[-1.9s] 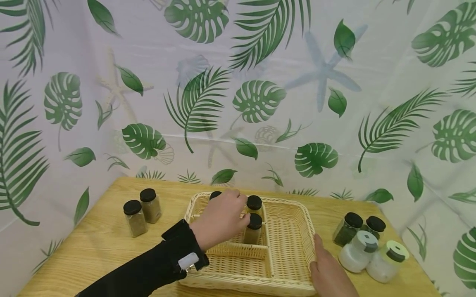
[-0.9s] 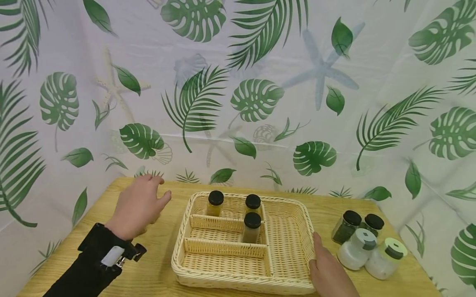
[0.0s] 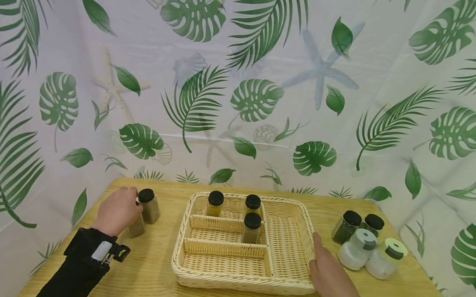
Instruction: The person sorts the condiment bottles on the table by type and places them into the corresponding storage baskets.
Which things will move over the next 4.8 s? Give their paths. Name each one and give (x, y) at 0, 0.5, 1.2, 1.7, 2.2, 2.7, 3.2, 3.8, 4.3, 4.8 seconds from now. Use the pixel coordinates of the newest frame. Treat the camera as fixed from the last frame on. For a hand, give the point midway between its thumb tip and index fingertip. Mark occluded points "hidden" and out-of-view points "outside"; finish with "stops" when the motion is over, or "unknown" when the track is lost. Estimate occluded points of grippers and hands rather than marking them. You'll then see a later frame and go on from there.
brown spice jar with black lid: (136, 223) (136, 222) (138, 222) (148, 215) (157, 209) (179, 207) (205, 214) (220, 222) (227, 229) (230, 230)
left hand: (154, 199) (152, 204) (155, 203) (163, 199) (172, 190) (192, 190) (217, 198) (228, 205) (236, 214) (238, 217)

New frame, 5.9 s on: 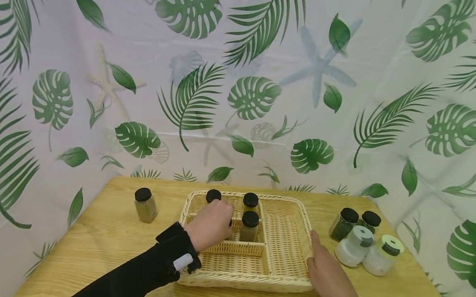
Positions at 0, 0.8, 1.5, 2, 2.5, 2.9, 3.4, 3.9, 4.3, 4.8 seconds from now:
brown spice jar with black lid: (146, 205) (146, 205) (146, 205) (148, 208) (150, 210) (151, 211) (152, 211) (159, 206) (169, 205) (178, 207)
left hand: (235, 219) (235, 209) (186, 193) (171, 190) (168, 191) (165, 192) (166, 193) (173, 188) (183, 186) (193, 188)

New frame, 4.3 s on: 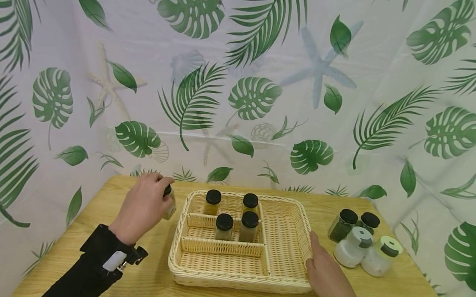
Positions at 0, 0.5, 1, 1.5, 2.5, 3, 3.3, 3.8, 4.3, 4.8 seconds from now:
brown spice jar with black lid: (170, 204) (179, 206) (191, 210) (199, 219) (200, 224) (199, 223) stops
left hand: (183, 185) (193, 188) (204, 194) (212, 202) (213, 213) (215, 208) (206, 199) (196, 214) (197, 217) (198, 218)

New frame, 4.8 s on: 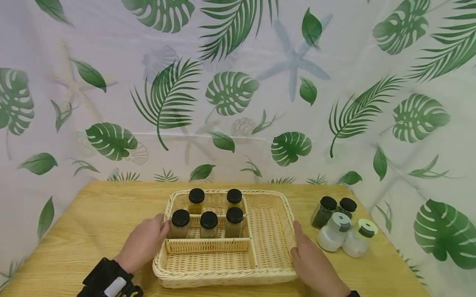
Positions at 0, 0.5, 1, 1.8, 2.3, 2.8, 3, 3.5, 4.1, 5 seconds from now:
green herb jar with black lid: (323, 212) (323, 212) (323, 212) (323, 212) (319, 214) (318, 214) (318, 214) (317, 211) (314, 199) (285, 210)
right hand: (298, 225) (296, 225) (299, 216) (324, 195) (323, 198) (323, 200) (324, 201) (322, 197) (318, 187) (288, 196)

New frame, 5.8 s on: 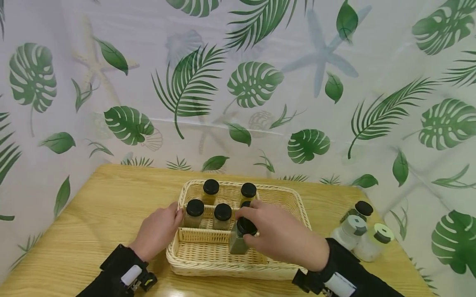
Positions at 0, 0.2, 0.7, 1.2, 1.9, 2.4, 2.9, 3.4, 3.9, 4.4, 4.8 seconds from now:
green herb jar with black lid: (241, 236) (227, 242) (211, 246) (198, 246) (188, 244) (189, 243) stops
right hand: (246, 221) (235, 227) (217, 230) (205, 232) (196, 226) (197, 222) (211, 219) (255, 212) (298, 196) (333, 193) (344, 195)

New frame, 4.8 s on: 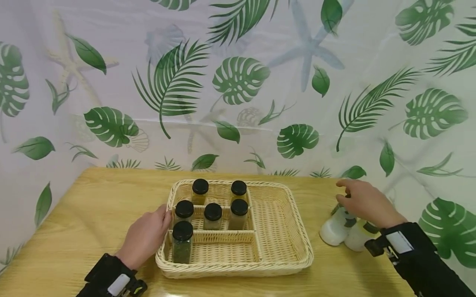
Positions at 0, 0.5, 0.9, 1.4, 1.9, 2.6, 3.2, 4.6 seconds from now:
green herb jar with black lid: (339, 205) (339, 205) (342, 203) (340, 203) (340, 199) (338, 193) (321, 207) (246, 240)
right hand: (334, 189) (344, 191) (346, 194) (346, 195) (344, 189) (339, 180) (313, 188) (249, 221)

